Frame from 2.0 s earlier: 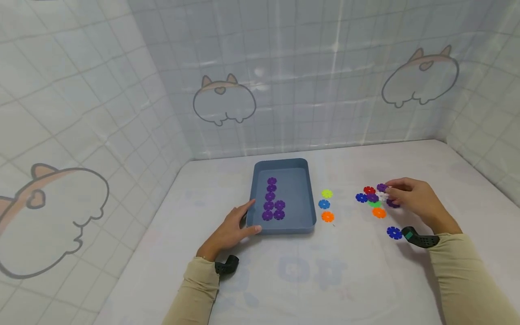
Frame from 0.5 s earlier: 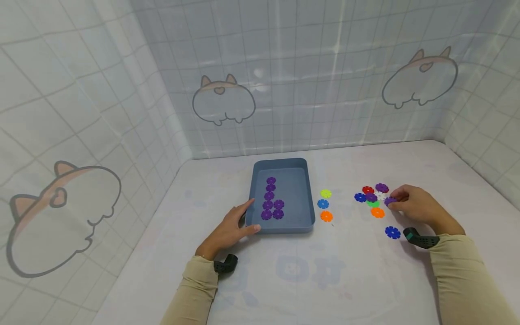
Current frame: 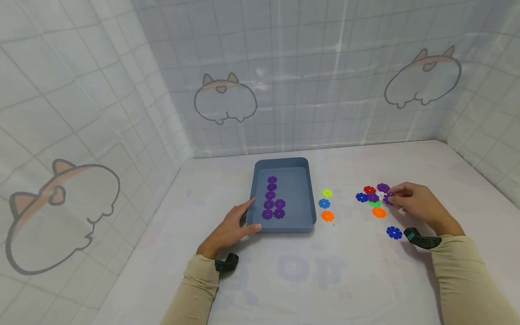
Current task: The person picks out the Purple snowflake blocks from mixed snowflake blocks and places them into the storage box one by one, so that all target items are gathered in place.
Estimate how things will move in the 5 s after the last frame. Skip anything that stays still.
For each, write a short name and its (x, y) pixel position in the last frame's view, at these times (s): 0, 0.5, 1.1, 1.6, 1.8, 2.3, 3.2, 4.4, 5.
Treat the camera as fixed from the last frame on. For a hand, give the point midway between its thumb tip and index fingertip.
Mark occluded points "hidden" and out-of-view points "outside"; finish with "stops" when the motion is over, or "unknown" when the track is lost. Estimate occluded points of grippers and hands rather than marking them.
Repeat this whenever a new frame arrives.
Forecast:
purple snowflake block: (388, 198) (385, 194) (377, 191) (366, 190) (359, 190) (333, 186) (294, 182) (283, 191) (281, 192)
right hand: (384, 197) (378, 191) (371, 190) (360, 190) (354, 189) (327, 187) (288, 182) (277, 191) (276, 192)

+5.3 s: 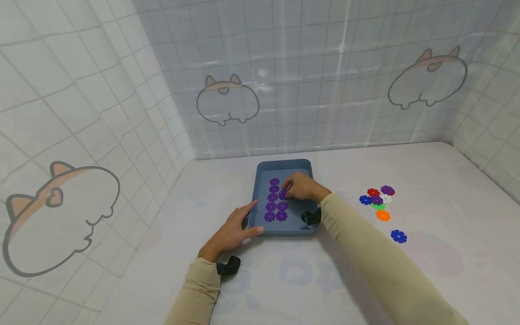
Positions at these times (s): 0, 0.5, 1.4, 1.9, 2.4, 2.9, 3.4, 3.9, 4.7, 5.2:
purple snowflake block: (377, 200) (377, 200) (377, 200) (377, 200) (377, 200) (377, 200) (375, 200) (377, 198) (379, 190) (362, 189)
right hand: (278, 195) (278, 196) (285, 182) (324, 182) (364, 188) (372, 198) (370, 202) (373, 198) (375, 186) (357, 188)

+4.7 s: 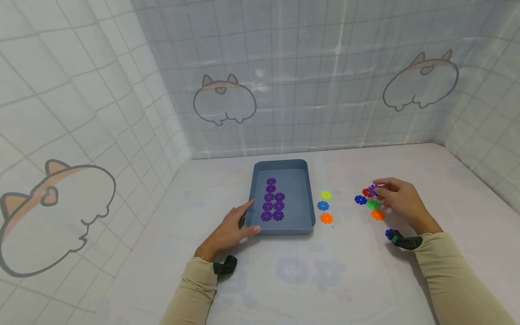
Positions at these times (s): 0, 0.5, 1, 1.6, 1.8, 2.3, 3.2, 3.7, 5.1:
purple snowflake block: (374, 190) (357, 189) (341, 186) (316, 179) (310, 177) (295, 178) (283, 179) (282, 186) (280, 189)
right hand: (370, 186) (353, 187) (336, 186) (310, 179) (304, 177) (289, 177) (276, 179) (276, 184) (278, 176)

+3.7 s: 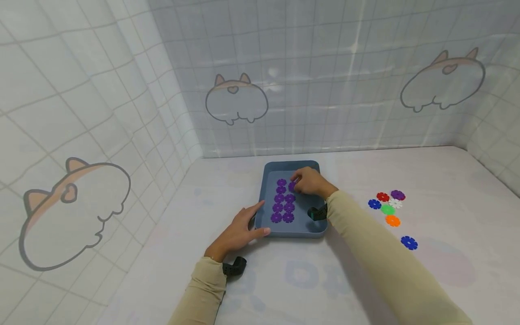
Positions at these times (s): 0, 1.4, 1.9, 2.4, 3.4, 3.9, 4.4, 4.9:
purple snowflake block: (397, 195) (397, 195) (397, 195) (396, 194) (394, 193) (396, 193) (392, 183) (358, 177)
right hand: (287, 185) (289, 177) (330, 176) (374, 179) (391, 193) (393, 192) (388, 179) (353, 174)

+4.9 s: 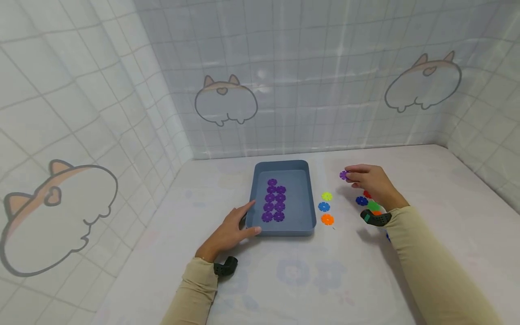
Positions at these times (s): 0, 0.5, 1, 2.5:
purple snowflake block: (344, 175) (307, 173) (285, 175) (280, 184)
right hand: (340, 172) (301, 172) (280, 175) (277, 181)

